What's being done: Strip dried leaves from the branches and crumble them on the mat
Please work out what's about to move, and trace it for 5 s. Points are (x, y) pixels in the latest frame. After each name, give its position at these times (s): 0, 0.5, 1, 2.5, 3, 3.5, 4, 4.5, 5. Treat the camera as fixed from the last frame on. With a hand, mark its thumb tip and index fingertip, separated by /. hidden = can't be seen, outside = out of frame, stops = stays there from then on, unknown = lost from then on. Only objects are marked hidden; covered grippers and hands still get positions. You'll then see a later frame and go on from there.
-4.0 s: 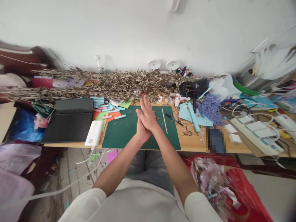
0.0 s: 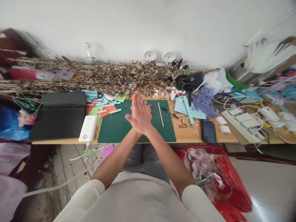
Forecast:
left hand: (128, 107)/(136, 96) (125, 111)/(131, 97) (128, 104)/(139, 97) (130, 107)/(139, 99) (133, 108)/(141, 102) unknown
right hand: (127, 111)/(138, 93) (125, 113)/(136, 92) (124, 111)/(135, 90) (126, 113)/(137, 94) (124, 116)/(132, 97) (128, 117)/(133, 98) (154, 119)/(152, 116) (141, 132)/(139, 126) (145, 131)/(142, 129)

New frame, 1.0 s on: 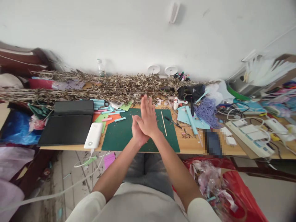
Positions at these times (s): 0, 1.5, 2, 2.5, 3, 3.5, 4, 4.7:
clump of dried leaves: hidden hidden hidden hidden (131, 134) (130, 130) (133, 133) (139, 129)
right hand: (130, 121)/(141, 102) (131, 122)/(142, 105) (129, 125)/(138, 108) (133, 126)/(138, 109) (157, 129)/(155, 126) (144, 142)/(142, 136) (148, 141)/(145, 139) (146, 127)/(150, 114)

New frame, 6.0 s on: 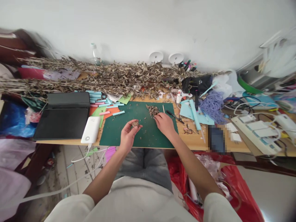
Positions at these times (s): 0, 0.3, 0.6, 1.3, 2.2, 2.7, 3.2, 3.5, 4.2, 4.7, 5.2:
clump of dried leaves: (135, 124) (142, 126) (143, 129) (145, 130) (148, 127) (148, 127) (148, 129) (149, 128) (148, 126) (145, 127) (148, 127)
left hand: (137, 126)/(137, 121) (144, 129)/(142, 121) (146, 131)/(146, 127) (146, 131)/(146, 127) (148, 130)/(146, 126) (147, 129)/(146, 125) (147, 129)/(146, 126) (149, 130)/(149, 127) (147, 129)/(147, 125) stops
right hand: (155, 120)/(153, 119) (148, 128)/(147, 123) (148, 129)/(146, 129) (150, 130)/(148, 129) (150, 129)/(150, 126) (153, 128)/(152, 125) (154, 127)/(153, 125) (152, 128)/(150, 127) stops

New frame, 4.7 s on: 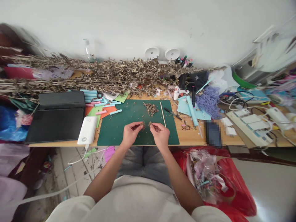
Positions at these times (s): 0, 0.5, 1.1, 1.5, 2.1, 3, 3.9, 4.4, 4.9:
clump of dried leaves: (143, 125) (146, 125) (146, 126) (147, 126) (148, 126) (148, 125) (147, 125) (151, 124) (144, 122)
right hand: (150, 126)/(149, 125) (148, 124)/(148, 124) (149, 125)/(149, 124) (147, 127)/(146, 126) (149, 127)/(148, 125) (147, 127)/(147, 124) (147, 126)/(144, 123) (149, 124)/(148, 121) (145, 128)/(142, 117)

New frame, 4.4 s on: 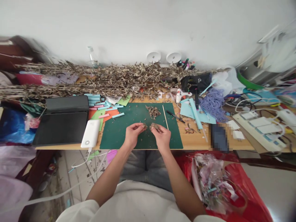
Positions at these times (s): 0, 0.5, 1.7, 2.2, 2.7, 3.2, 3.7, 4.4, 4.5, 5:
clump of dried leaves: (153, 127) (146, 125) (149, 128) (149, 127) (147, 129) (146, 127) (151, 127) (142, 125) stops
left hand: (145, 127)/(144, 126) (146, 127)/(145, 124) (147, 128)/(146, 126) (145, 127)/(145, 124) (138, 127)/(142, 123) (135, 126)/(140, 124) (135, 127)/(139, 125) (144, 120)/(147, 120) (144, 120)/(147, 119) (143, 120)/(144, 122)
right hand: (151, 128)/(150, 125) (147, 132)/(144, 121) (148, 129)/(147, 125) (150, 128)/(151, 123) (156, 129)/(154, 126) (149, 130)/(148, 123) (148, 127)/(147, 125) (144, 128)/(140, 125) stops

